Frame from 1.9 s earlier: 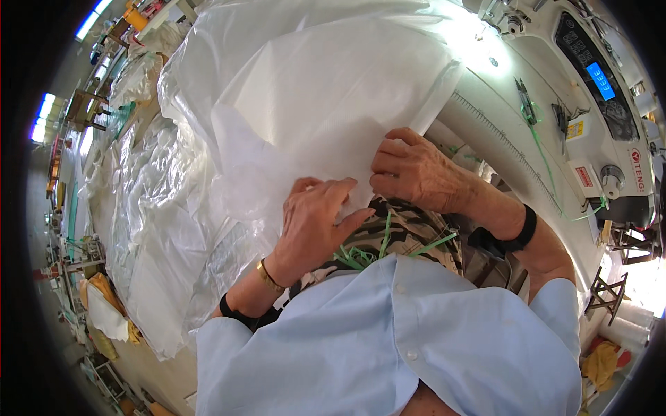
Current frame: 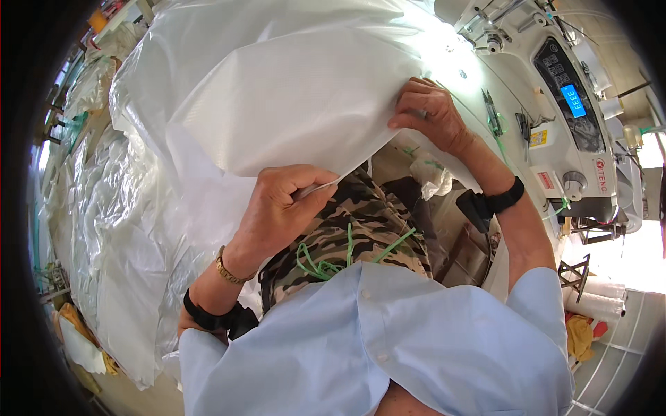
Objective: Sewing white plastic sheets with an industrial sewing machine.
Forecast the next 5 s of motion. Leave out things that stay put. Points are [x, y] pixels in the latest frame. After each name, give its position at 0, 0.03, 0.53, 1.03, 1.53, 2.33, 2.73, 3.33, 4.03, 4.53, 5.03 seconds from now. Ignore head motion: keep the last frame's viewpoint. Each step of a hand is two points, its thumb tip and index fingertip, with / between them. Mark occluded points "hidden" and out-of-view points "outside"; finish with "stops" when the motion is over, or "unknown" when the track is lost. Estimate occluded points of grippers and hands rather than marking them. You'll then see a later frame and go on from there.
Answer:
large white plastic sheet with clear liner: [286, 104] [287, 103] [286, 102] [311, 89] [333, 53] [336, 30] [319, 31] [333, 39] [348, 27] [315, 46] [261, 16]
left hand: [329, 191]/[335, 185] [329, 190]/[334, 184] [324, 197]/[329, 188] [352, 225]/[365, 215] [351, 192]/[346, 193] [395, 119]/[393, 123] [413, 93]/[411, 93] [417, 109]/[411, 111] [418, 87]/[414, 85] [335, 169]/[336, 154] [260, 133]/[265, 119]
right hand: [393, 129]/[401, 119] [394, 127]/[403, 117] [409, 103]/[421, 96] [419, 84]/[427, 74] [420, 81]/[428, 63] [417, 102]/[431, 66] [422, 95]/[428, 64] [435, 89]/[430, 78] [424, 91]/[421, 77] [424, 94]/[417, 85] [423, 95]/[417, 81]

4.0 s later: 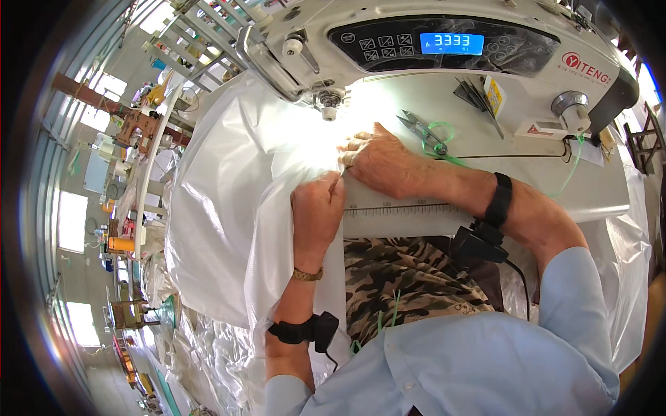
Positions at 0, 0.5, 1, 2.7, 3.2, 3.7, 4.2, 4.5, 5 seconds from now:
large white plastic sheet with clear liner: [255, 198] [262, 210] [214, 224] [228, 218] [230, 213] [232, 201] [227, 208] [233, 206] [234, 201]
left hand: [342, 182]/[341, 181] [359, 266]/[354, 253] [294, 272]/[290, 260] [346, 185]/[346, 174] [344, 161]/[341, 158] [344, 157]/[341, 152] [341, 161]/[339, 153] [344, 173]/[344, 163] [342, 159]/[342, 153]
right hand: [356, 171]/[346, 158] [355, 177]/[347, 171] [356, 177]/[344, 169] [368, 169]/[355, 155] [356, 163]/[347, 146] [354, 118]/[360, 108] [351, 108]/[356, 106] [354, 107]/[357, 103] [360, 117]/[362, 107]

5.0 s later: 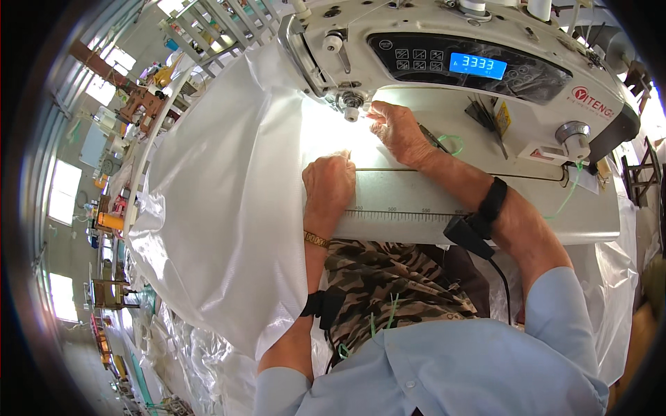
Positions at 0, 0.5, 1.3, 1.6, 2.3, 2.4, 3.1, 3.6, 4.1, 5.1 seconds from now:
large white plastic sheet with clear liner: [234, 192] [220, 251] [239, 239] [234, 241] [249, 252] [255, 272] [280, 296] [277, 306] [290, 310] [271, 260]
left hand: [347, 163]/[346, 157] [349, 254]/[334, 215] [275, 327]/[268, 319] [259, 318]/[248, 305] [200, 271]/[187, 258] [197, 284]/[185, 272] [292, 342]/[283, 340] [341, 331]/[342, 325] [339, 390]/[336, 392] [203, 228]/[195, 220]
right hand: [367, 123]/[371, 114] [364, 156]/[363, 144] [309, 289]/[303, 273] [266, 294]/[255, 281] [333, 312]/[324, 314] [357, 322]/[343, 328] [393, 297]/[395, 278] [391, 370]/[377, 367] [450, 331]/[439, 335] [323, 352]/[323, 346]

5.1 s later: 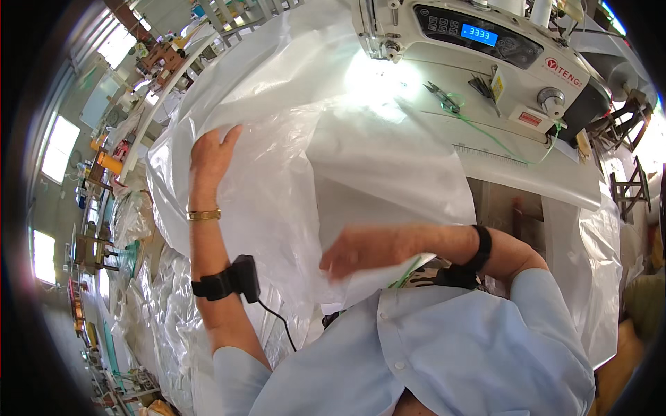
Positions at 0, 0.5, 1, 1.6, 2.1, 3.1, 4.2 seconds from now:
large white plastic sheet with clear liner: [302, 161] [285, 168] [287, 182] [290, 197] [290, 190] [299, 188] [302, 189]
left hand: [239, 128]/[230, 125] [303, 178]/[290, 172] [359, 227]/[371, 207] [221, 282]/[217, 276] [309, 301]/[300, 299] [354, 222]/[354, 216] [364, 224]/[371, 230]
right hand: [333, 266]/[331, 264] [370, 110]/[368, 97] [371, 275]/[363, 263] [376, 295]/[372, 289] [336, 208]/[340, 215] [357, 245]/[357, 260] [381, 275]/[371, 260]

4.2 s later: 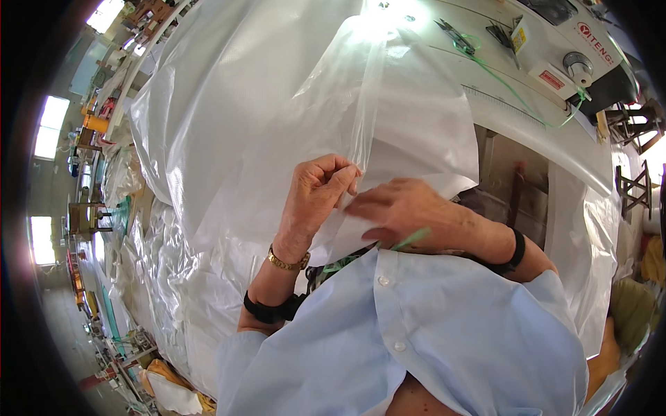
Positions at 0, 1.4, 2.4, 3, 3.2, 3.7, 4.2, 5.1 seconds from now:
large white plastic sheet with clear liner: [281, 125] [265, 104] [254, 81] [260, 114] [259, 112] [262, 75] [274, 39] [269, 75]
left hand: [352, 167]/[360, 175] [359, 170]/[363, 171] [331, 200]/[335, 197] [344, 197]/[350, 181] [342, 204]/[350, 170] [344, 188]/[356, 166] [348, 120]/[358, 111] [356, 150]/[345, 121]
right hand: [370, 228]/[358, 210] [366, 244]/[382, 235] [336, 181]/[321, 166] [393, 52]/[382, 47] [383, 47]/[378, 42] [375, 49]/[371, 36] [364, 79]/[359, 36] [387, 12]/[393, 9]

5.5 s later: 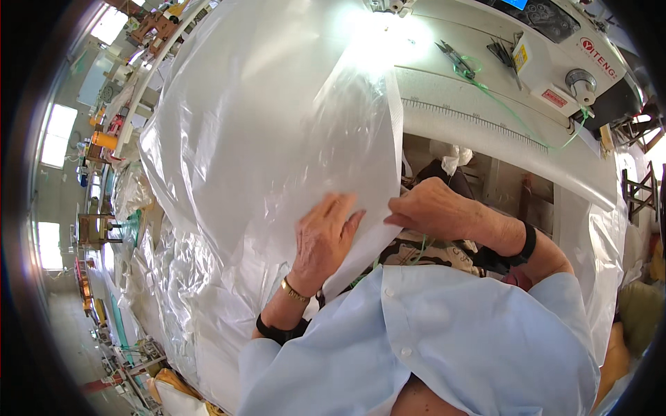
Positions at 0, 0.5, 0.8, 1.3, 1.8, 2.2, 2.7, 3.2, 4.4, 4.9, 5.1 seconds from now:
large white plastic sheet with clear liner: [271, 140] [272, 155] [271, 165] [278, 167] [272, 170] [266, 180] [261, 158] [267, 132] [261, 160] [274, 95] [270, 86]
left hand: [364, 216]/[359, 200] [333, 218]/[326, 215] [327, 216]/[333, 213] [323, 214]/[330, 216] [349, 224]/[347, 226] [361, 227]/[361, 227] [328, 228]/[325, 232] [342, 249]/[346, 238] [346, 245]/[351, 224] [347, 209]/[359, 198] [347, 173]/[357, 166]
right hand: [392, 220]/[409, 213] [375, 209]/[379, 210] [340, 224]/[341, 229] [355, 229]/[360, 233] [401, 210]/[402, 210] [362, 273]/[378, 269] [352, 264]/[352, 251] [277, 216]/[264, 212] [375, 87]/[368, 80] [372, 90]/[362, 65] [362, 103]/[351, 65]

